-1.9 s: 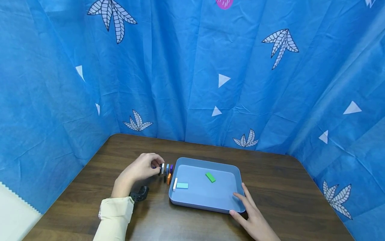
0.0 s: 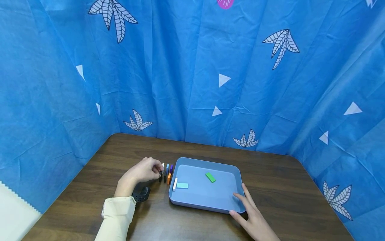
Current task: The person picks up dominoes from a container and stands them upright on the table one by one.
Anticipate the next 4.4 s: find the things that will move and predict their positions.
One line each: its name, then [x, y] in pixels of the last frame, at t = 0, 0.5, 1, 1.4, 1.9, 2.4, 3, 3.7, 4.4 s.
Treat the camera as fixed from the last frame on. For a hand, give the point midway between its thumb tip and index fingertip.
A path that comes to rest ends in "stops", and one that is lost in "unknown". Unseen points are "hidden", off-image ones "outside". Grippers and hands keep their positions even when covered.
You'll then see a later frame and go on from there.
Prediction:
left hand: [159, 175] [159, 174] [160, 171] [162, 169] [168, 170] [175, 173] [180, 176] [182, 178] [184, 179]

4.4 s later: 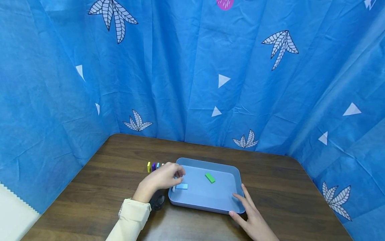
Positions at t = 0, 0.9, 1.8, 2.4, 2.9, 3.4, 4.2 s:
left hand: [183, 180] [187, 184] [187, 187] stops

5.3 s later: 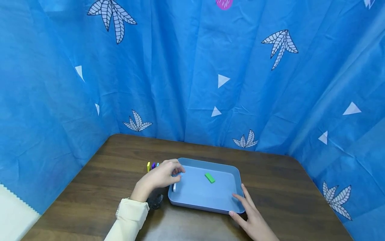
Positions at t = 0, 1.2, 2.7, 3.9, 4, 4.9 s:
light blue domino: [179, 175] [167, 169] [155, 169] [154, 173] stops
left hand: [181, 177] [166, 168] [154, 167] [151, 172] [152, 172] [153, 175]

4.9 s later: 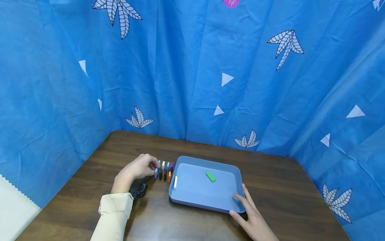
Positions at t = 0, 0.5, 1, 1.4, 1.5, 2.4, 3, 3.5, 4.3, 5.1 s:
left hand: [154, 172] [154, 171] [155, 170] [157, 167] [159, 167] [170, 169] [176, 173] [182, 177] [184, 184] [180, 186]

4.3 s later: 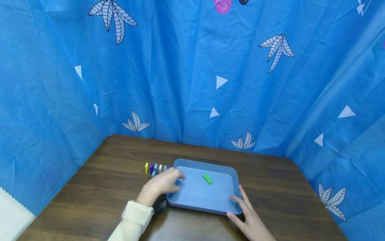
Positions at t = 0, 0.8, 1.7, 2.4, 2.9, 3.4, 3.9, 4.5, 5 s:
left hand: [181, 186] [177, 188] [180, 189] [182, 189] [184, 185] [185, 184] [182, 180] stops

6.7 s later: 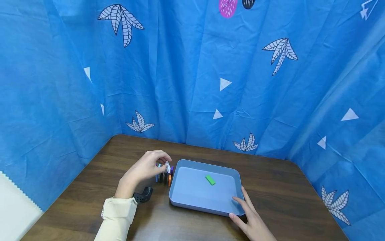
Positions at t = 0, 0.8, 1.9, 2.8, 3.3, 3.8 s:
white domino: [168, 167] [159, 166] [152, 171] [152, 176] stops
left hand: [167, 166] [158, 163] [152, 168] [151, 174] stops

